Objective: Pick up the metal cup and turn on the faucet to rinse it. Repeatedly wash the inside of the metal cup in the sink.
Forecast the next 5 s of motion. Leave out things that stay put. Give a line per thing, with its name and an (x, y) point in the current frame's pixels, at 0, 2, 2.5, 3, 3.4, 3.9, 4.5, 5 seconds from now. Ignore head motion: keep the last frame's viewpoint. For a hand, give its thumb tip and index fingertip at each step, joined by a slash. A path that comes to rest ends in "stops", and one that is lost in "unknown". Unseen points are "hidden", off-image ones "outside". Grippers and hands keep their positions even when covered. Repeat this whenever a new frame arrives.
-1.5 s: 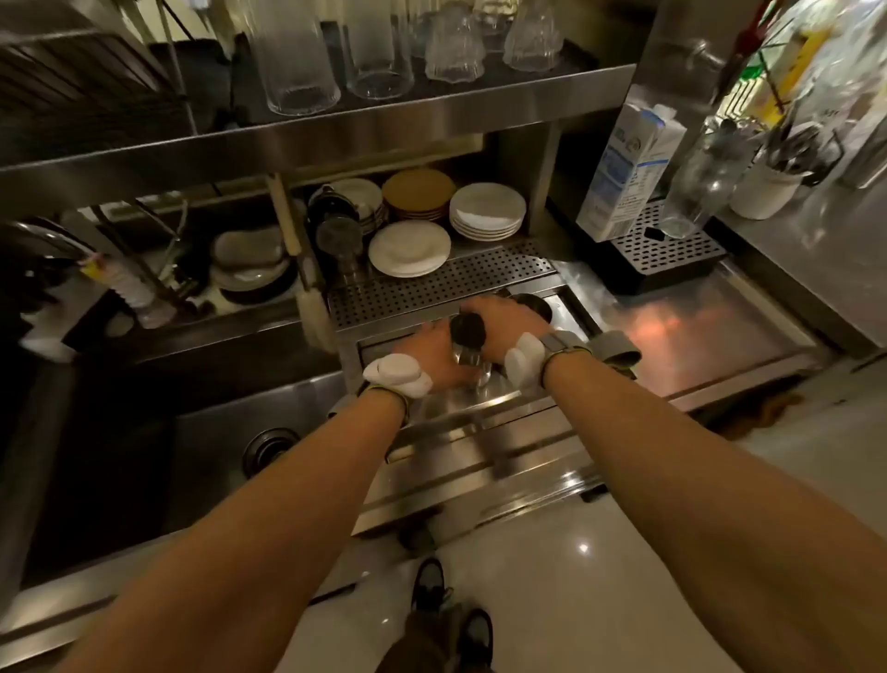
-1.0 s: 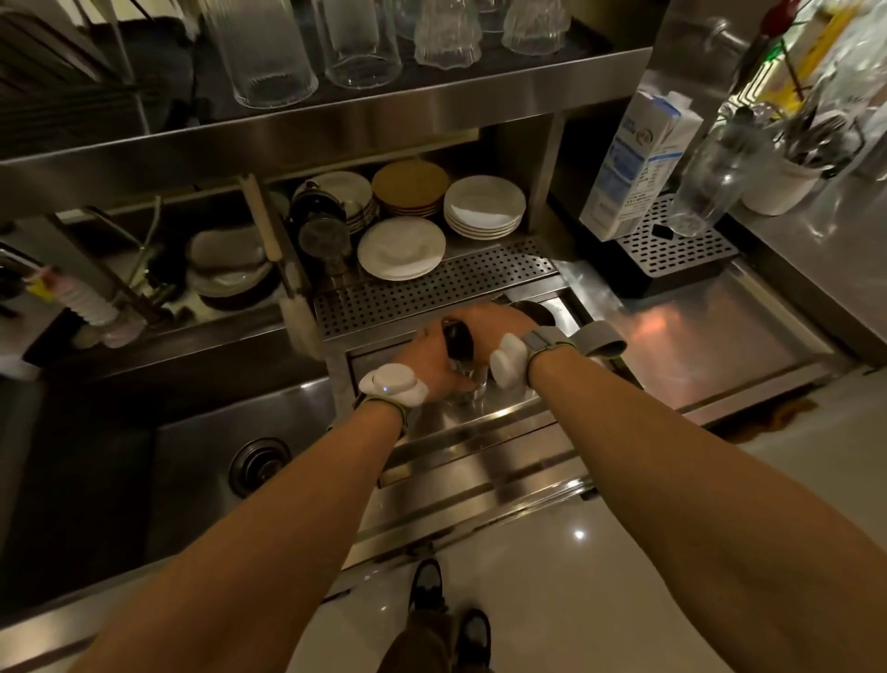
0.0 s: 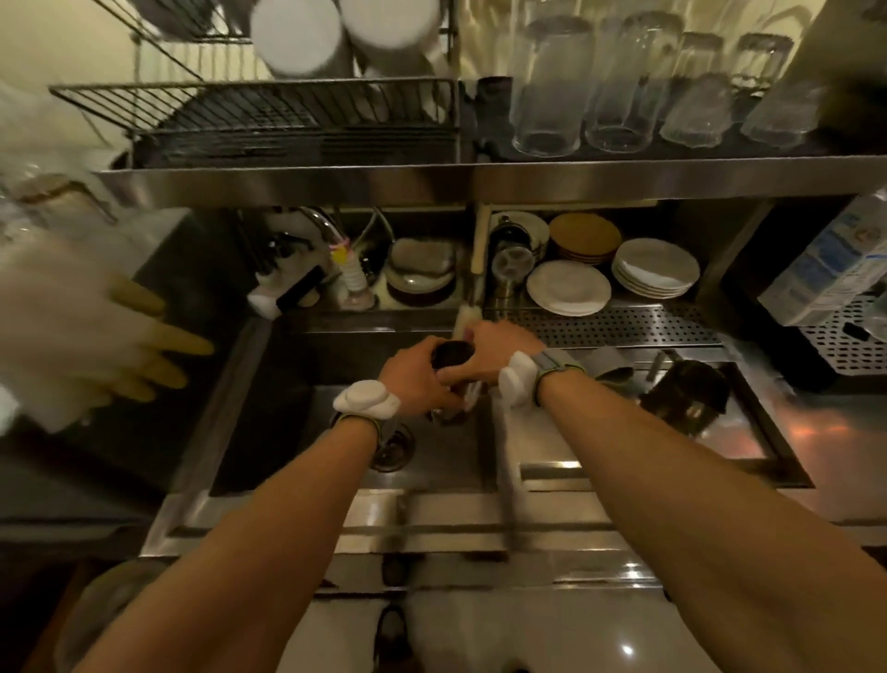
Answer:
small stainless steel cup: (452, 372) (369, 341) (372, 342) (369, 345) (363, 349) (373, 346) (361, 348) (374, 350)
right hand: (434, 378)/(462, 356) (376, 337)/(392, 341) (379, 337)/(394, 344) (374, 340)/(390, 352) (387, 358)/(385, 364) (391, 346)/(388, 359) (383, 349)/(380, 355) (392, 352)/(387, 360)

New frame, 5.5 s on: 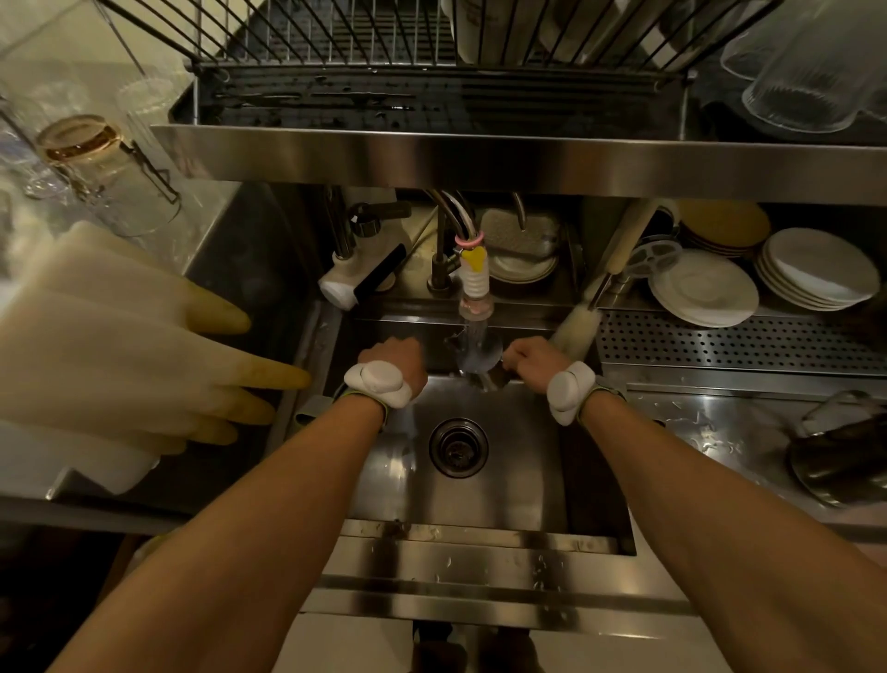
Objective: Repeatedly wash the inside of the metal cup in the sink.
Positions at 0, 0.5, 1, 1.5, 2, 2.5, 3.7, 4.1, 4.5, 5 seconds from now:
small stainless steel cup: (480, 359) (480, 361) (504, 363) (519, 344) (464, 361) (465, 352) (463, 373) (450, 353) (427, 344) (470, 382)
left hand: (414, 367)/(414, 364) (411, 371)/(408, 364) (432, 361)/(416, 357) (432, 366)/(416, 359) (471, 338)/(461, 363) (449, 369)/(463, 387) (455, 351)/(443, 369) (453, 340)/(429, 338) (443, 337)/(423, 337) (464, 353)/(470, 374)
right hand: (504, 362)/(498, 374) (501, 357)/(503, 369) (523, 340)/(537, 328) (523, 329)/(534, 318) (479, 364)/(472, 379) (506, 389)/(510, 397) (521, 387)/(520, 399) (521, 376)/(523, 381) (521, 376)/(523, 382) (490, 376)/(497, 390)

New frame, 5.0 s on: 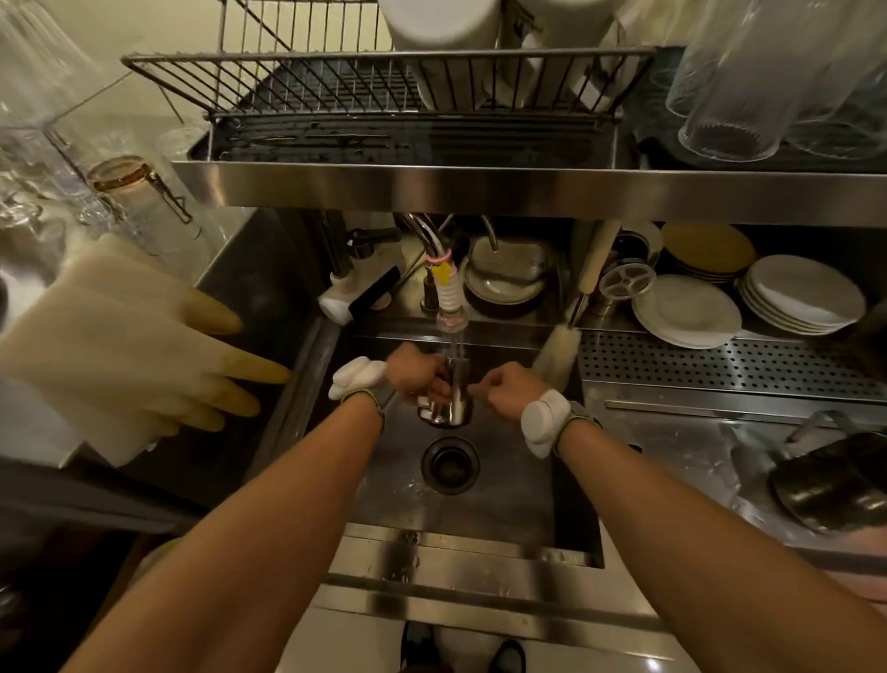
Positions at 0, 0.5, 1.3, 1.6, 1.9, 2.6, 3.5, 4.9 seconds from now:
small stainless steel cup: (446, 390) (448, 358) (397, 339) (425, 360) (462, 394) (449, 377) (465, 369) (454, 371)
left hand: (442, 363)/(445, 381) (426, 374)/(426, 386) (407, 338)/(402, 347) (421, 342)/(403, 354) (456, 368)/(461, 381) (411, 374)/(402, 389) (419, 379)/(407, 390) (412, 389)/(401, 398)
right hand: (466, 386)/(473, 399) (473, 397)/(472, 396) (480, 392)/(483, 397) (478, 388)/(479, 394) (461, 361)/(462, 391) (469, 375)/(467, 386) (482, 368)/(485, 385) (478, 365)/(475, 376)

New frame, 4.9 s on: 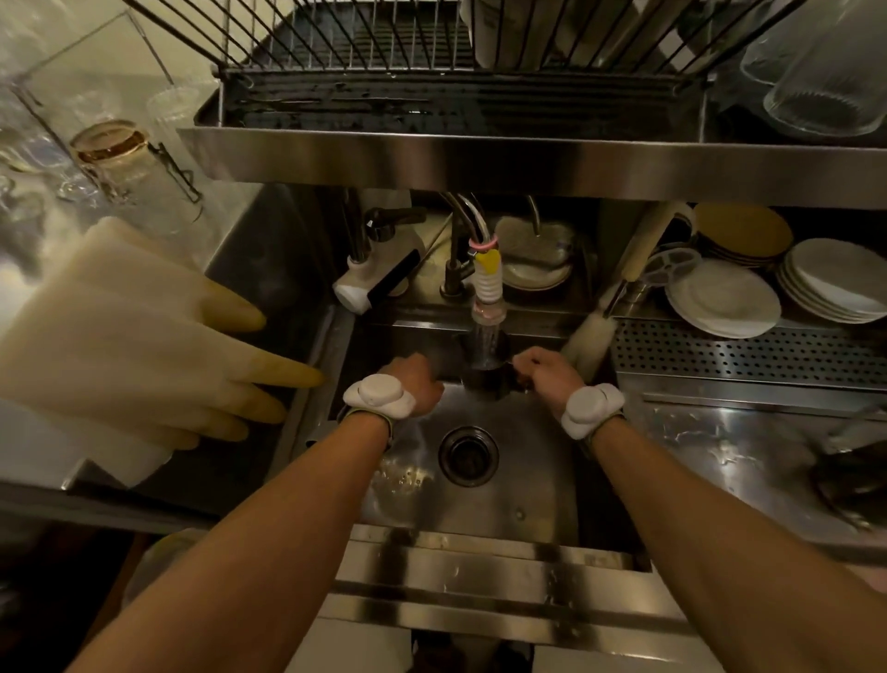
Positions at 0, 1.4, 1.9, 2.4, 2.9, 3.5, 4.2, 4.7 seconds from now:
small stainless steel cup: (485, 365) (500, 361) (472, 367) (488, 365) (486, 360) (487, 364) (448, 338) (458, 373)
left hand: (440, 384)/(426, 393) (479, 378)/(478, 395) (455, 373)/(458, 393) (465, 374)/(468, 392) (462, 371)/(465, 389) (465, 367)/(466, 388) (461, 339)/(443, 333) (471, 334)/(454, 359)
right hand: (510, 358)/(509, 370) (519, 385)/(514, 390) (533, 395)/(526, 400) (538, 394)/(527, 397) (530, 398)/(520, 400) (534, 401)/(525, 406) (529, 387)/(526, 390) (520, 377)/(518, 381)

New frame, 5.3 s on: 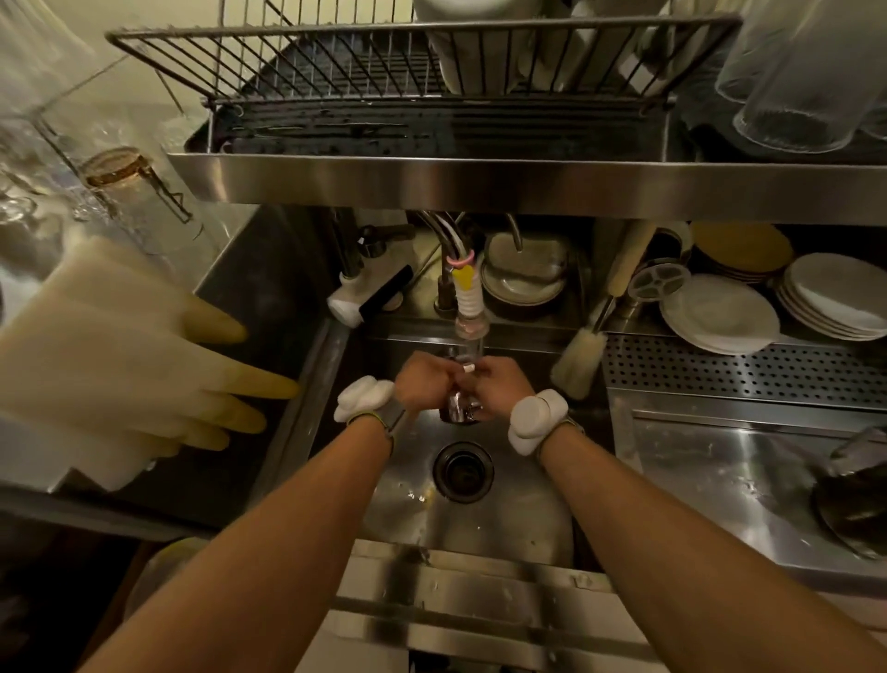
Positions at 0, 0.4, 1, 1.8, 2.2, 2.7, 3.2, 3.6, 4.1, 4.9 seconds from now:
small stainless steel cup: (463, 393) (455, 369) (473, 374) (523, 360) (526, 338) (484, 363) (475, 368) (479, 370) (463, 380) (481, 371)
left hand: (451, 383)/(463, 381) (432, 383)/(451, 378) (424, 385)/(439, 385) (443, 374)/(438, 382) (450, 361)/(443, 367) (462, 367)/(459, 350) (447, 336)/(443, 351) (432, 343)/(429, 358) (483, 373)/(462, 386) (475, 347)/(477, 358)
right hand: (458, 380)/(457, 380) (463, 362)/(463, 381) (488, 370)/(494, 393) (513, 376)/(537, 384) (519, 369)/(531, 357) (497, 384)/(503, 377) (486, 382)/(488, 374) (488, 387)/(488, 380) (484, 398)/(480, 390) (447, 385)/(470, 368)

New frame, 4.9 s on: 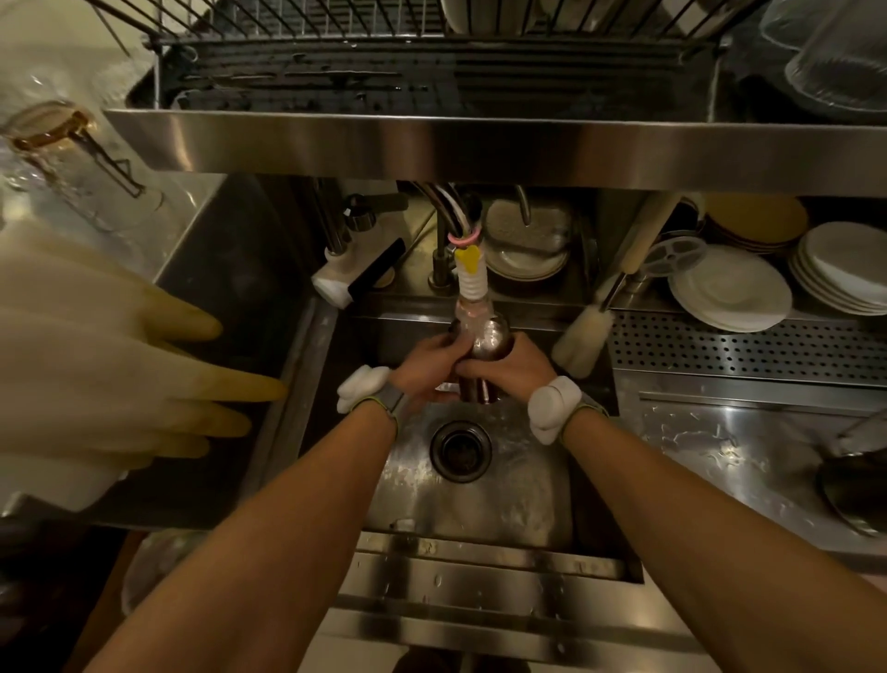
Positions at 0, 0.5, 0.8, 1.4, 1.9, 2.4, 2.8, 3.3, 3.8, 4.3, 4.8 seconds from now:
small stainless steel cup: (482, 354) (473, 368) (457, 385) (485, 373) (483, 380) (474, 385) (467, 378) (470, 361) (471, 361) (471, 359) (466, 376)
left hand: (476, 330)/(477, 340) (436, 322)/(446, 340) (426, 331)/(428, 348) (465, 341)/(471, 347) (466, 340)/(469, 339) (459, 350)/(464, 355) (464, 330)/(476, 353) (461, 325)/(473, 358) (458, 323)/(471, 355) (461, 323)/(473, 354) (436, 311)/(483, 338)
right hand: (447, 372)/(470, 349) (432, 381)/(478, 340) (432, 406)/(461, 367) (466, 349)/(492, 359) (479, 360)/(485, 363) (494, 357)/(472, 374) (486, 339)/(460, 374) (486, 324)/(463, 355) (486, 323)/(465, 349) (485, 324)/(466, 350) (493, 326)/(464, 340)

